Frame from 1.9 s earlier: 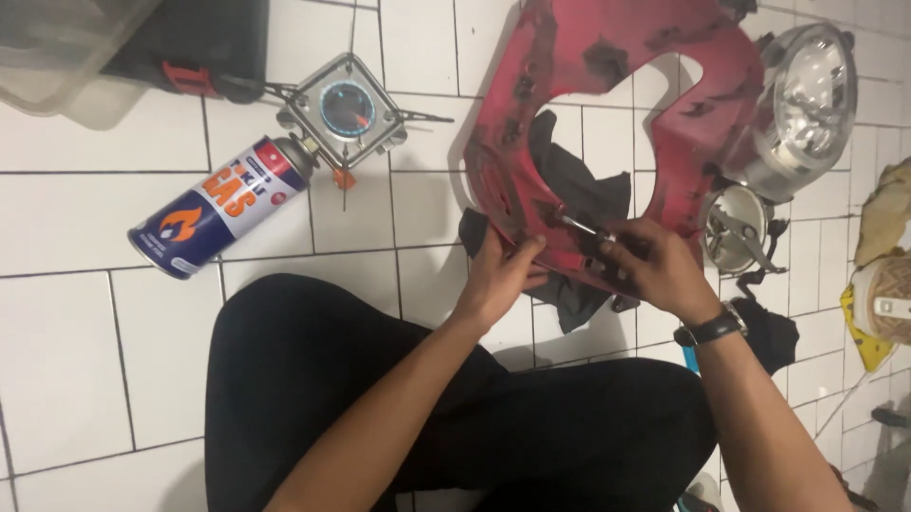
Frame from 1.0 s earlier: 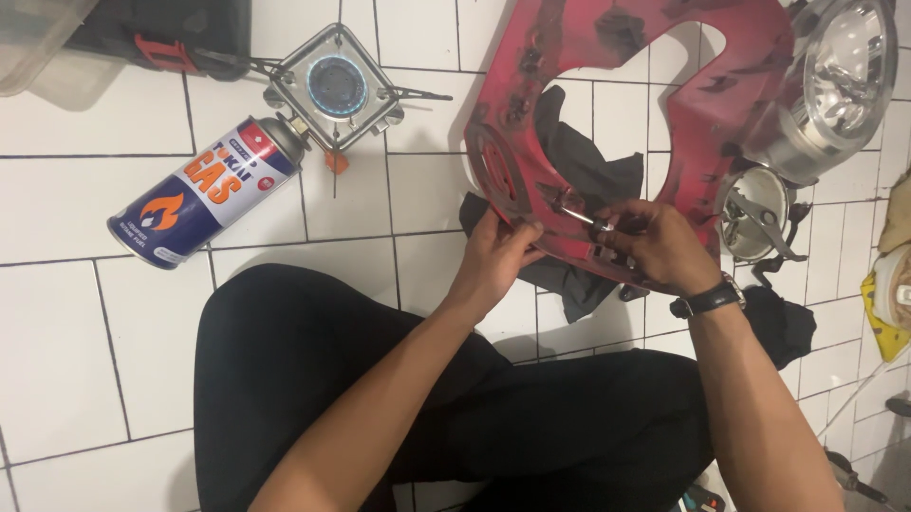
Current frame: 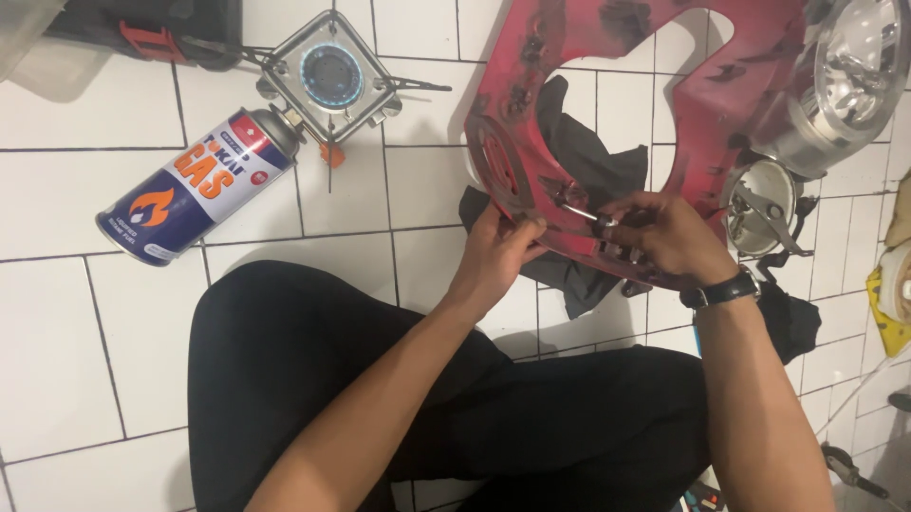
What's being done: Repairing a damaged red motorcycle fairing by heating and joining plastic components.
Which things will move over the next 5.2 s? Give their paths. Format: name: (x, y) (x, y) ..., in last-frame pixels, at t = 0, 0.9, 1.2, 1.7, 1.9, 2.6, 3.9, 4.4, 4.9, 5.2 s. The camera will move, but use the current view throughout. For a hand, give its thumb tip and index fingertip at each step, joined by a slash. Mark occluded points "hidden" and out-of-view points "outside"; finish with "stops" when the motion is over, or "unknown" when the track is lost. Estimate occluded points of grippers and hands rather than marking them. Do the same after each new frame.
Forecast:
red motorcycle fairing: (551, 188) (549, 188) (548, 188) (548, 189) (547, 189) (544, 189) (561, 194) (707, 77) (709, 102) (738, 90)
black-handled screwdriver: (605, 222) (621, 226) (613, 222) (600, 224) (603, 224) (625, 213) hidden hidden hidden hidden
left hand: (537, 222)/(537, 200) (536, 221)/(533, 197) (532, 219)/(531, 195) (535, 223)/(531, 202) (533, 225)/(530, 202) (532, 223)/(529, 201) (528, 231)/(542, 194) (583, 261)/(584, 153) (564, 305)/(566, 303) (594, 307)/(597, 281)
right hand: (606, 233)/(603, 216) (623, 239)/(619, 224) (618, 237)/(615, 222) (602, 237)/(598, 220) (606, 239)/(602, 220) (631, 224)/(629, 207) (897, 227)/outside (624, 225)/(626, 209) (796, 222)/(814, 219) outside

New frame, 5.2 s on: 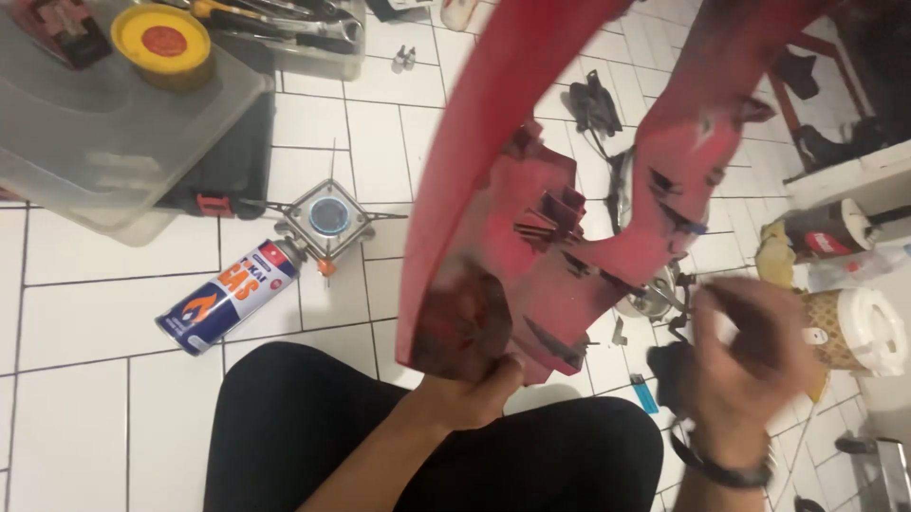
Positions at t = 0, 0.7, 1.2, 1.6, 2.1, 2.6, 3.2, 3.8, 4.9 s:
red motorcycle fairing: (548, 220) (540, 232) (534, 232) (533, 231) (532, 232) (528, 234) (569, 256) (550, 268) (533, 327)
left hand: (511, 358)/(506, 338) (520, 381)/(534, 319) (518, 383)/(519, 297) (514, 384)/(505, 285) (518, 385)/(524, 322) (516, 389)/(520, 295) (525, 392)/(531, 362) (612, 446)/(519, 324) (457, 365)/(450, 278)
right hand: (714, 299)/(739, 292) (575, 272)/(588, 244) (573, 271)/(584, 244) (567, 268)/(579, 244) (565, 268)/(577, 241) (566, 269)/(575, 235) (722, 306)/(676, 268) (596, 232)/(542, 233) (574, 297)/(572, 281)

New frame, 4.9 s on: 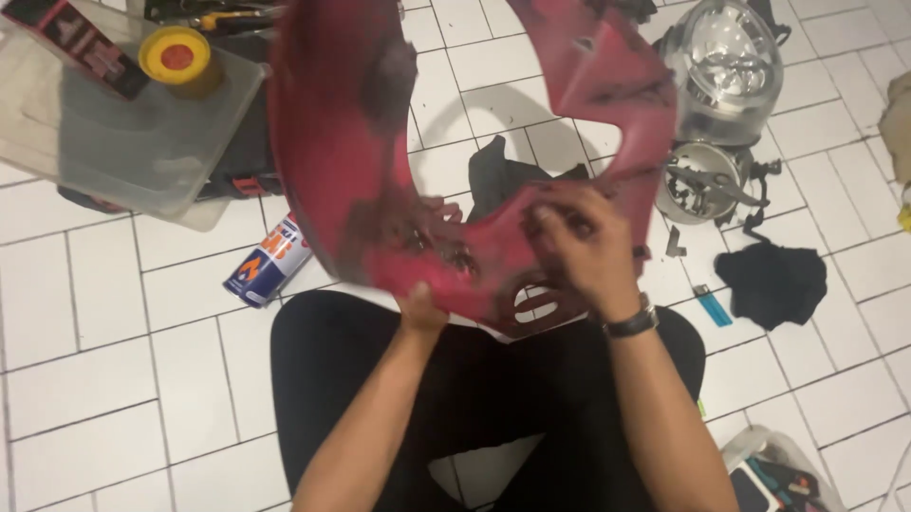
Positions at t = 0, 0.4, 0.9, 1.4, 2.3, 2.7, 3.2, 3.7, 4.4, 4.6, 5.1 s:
red motorcycle fairing: (505, 242) (556, 230) (549, 219) (601, 206) (573, 198) (584, 200) (595, 199) (569, 187) (571, 177) (553, 176) (549, 173)
left hand: (423, 283)/(426, 211) (404, 251)/(429, 202) (405, 247)/(425, 206) (485, 220)/(497, 182) (480, 224)/(487, 179) (493, 232)/(481, 195) (493, 238)/(473, 203) (495, 237)/(481, 190) (494, 246)/(475, 203) (482, 242)/(475, 180) (483, 243)/(474, 183)
right hand: (549, 207)/(548, 191) (461, 254)/(460, 238) (455, 247)/(456, 237) (523, 223)/(524, 213) (516, 225)/(520, 215) (518, 227)/(521, 216) (515, 229)/(521, 213) (515, 232)/(519, 218) (516, 223)/(517, 212) stops

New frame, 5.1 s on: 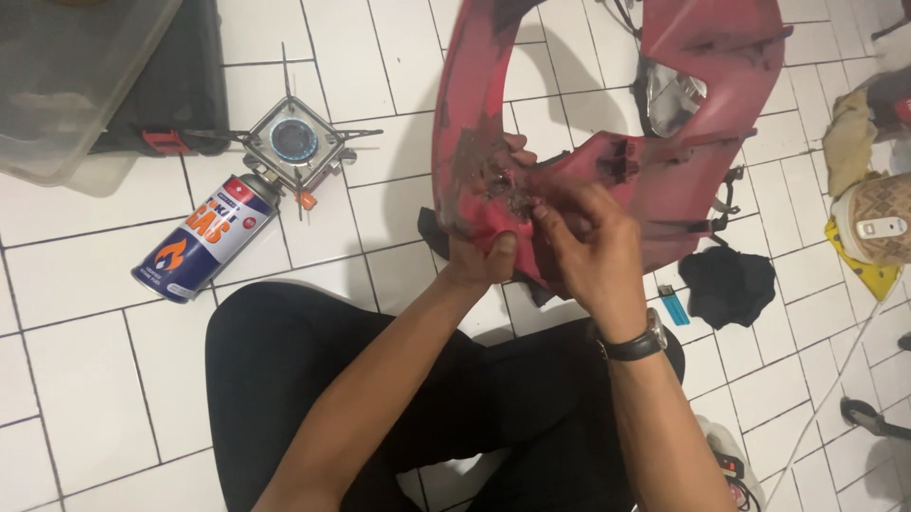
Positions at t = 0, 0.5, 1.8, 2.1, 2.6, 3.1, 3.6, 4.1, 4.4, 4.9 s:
red motorcycle fairing: (615, 164) (616, 178) (653, 197) (614, 189) (659, 193) (685, 233) (674, 233) (681, 228) (681, 229) (667, 228)
left hand: (515, 242)/(506, 156) (525, 250)/(520, 172) (499, 214)/(466, 173) (466, 196)/(467, 154) (481, 144)/(490, 136) (571, 176)/(538, 130) (569, 165)/(540, 116) (568, 161)/(542, 120) (565, 158)/(534, 123) (562, 160)/(528, 126)
right hand: (539, 211)/(539, 195) (508, 204)/(511, 173) (534, 182)/(553, 130) (766, 277)/(759, 261) (623, 289)/(646, 248) (589, 317)/(609, 281) (566, 316)/(563, 291) (573, 313)/(580, 296) (584, 319)/(589, 292) (570, 320)/(573, 284)

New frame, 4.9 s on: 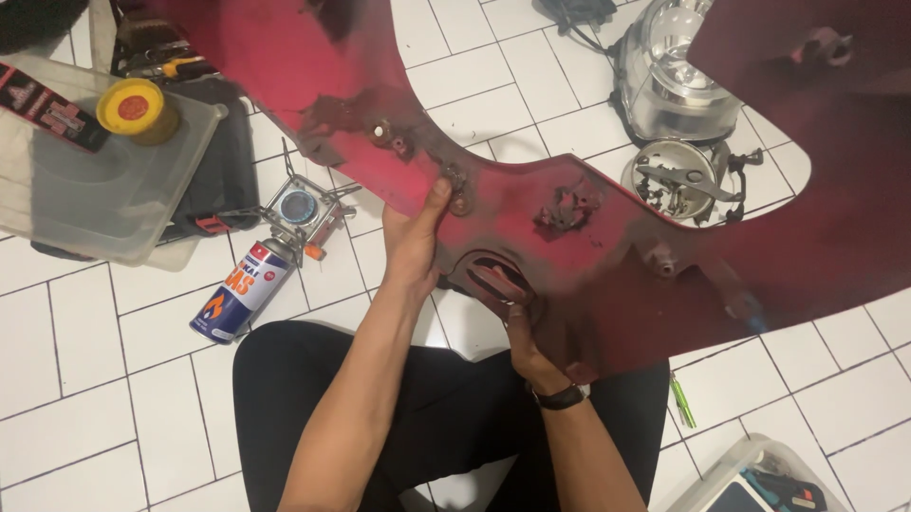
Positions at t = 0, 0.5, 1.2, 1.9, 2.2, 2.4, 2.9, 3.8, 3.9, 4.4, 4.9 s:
red motorcycle fairing: (565, 210) (569, 208) (566, 197) (516, 218) (502, 191) (498, 187) (497, 184) (492, 193) (494, 189) (495, 187) (448, 210)
thin gray plastic strip: hidden hidden hidden hidden hidden (591, 228) (591, 228) (583, 226) (582, 226) (577, 232) (561, 266)
left hand: (442, 181)/(433, 169) (443, 185)/(439, 173) (432, 199)/(414, 179) (399, 158)/(386, 138) (416, 149)/(394, 137) (407, 155)/(386, 143) (403, 159)/(394, 146) (406, 179)/(398, 166) (405, 181)/(396, 168) (411, 188)/(408, 180) (524, 269)/(542, 266)
right hand: (513, 308)/(510, 277) (521, 304)/(529, 282) (528, 296)/(531, 280) (679, 193)/(677, 177) (624, 152)/(627, 142) (598, 151)/(605, 135) (591, 155)/(600, 143) (584, 237)/(599, 241) (576, 239)/(590, 241) (574, 240)/(587, 240) (565, 282)/(563, 279)

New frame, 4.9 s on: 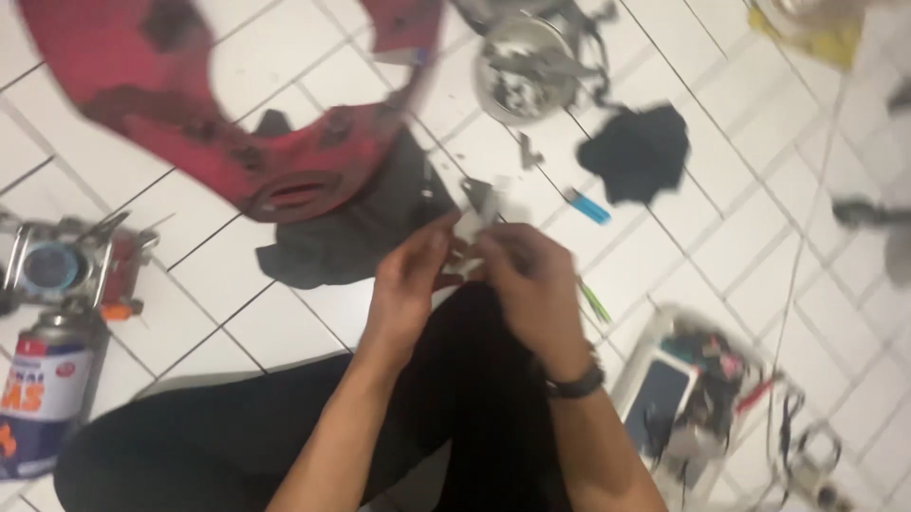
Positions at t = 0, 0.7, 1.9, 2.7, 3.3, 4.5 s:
black-handled screwdriver: (427, 193) (427, 193) (427, 193) (427, 193) (474, 192) (579, 194)
thin gray plastic strip: (477, 228) (385, 216) (388, 222) (391, 235) hidden (398, 224)
L-shaped gray plastic piece: (528, 152) (528, 152) (439, 181) hidden hidden hidden
left hand: (431, 235)/(449, 222) (385, 243)/(384, 236) (414, 225)/(414, 231) (418, 255)/(416, 255) (420, 236)/(414, 228) (403, 276)/(407, 260)
right hand: (485, 245)/(480, 238) (537, 175)/(545, 163) (439, 200)/(431, 185) (552, 159)/(544, 145) (463, 186)/(485, 196) (593, 217)/(602, 205)

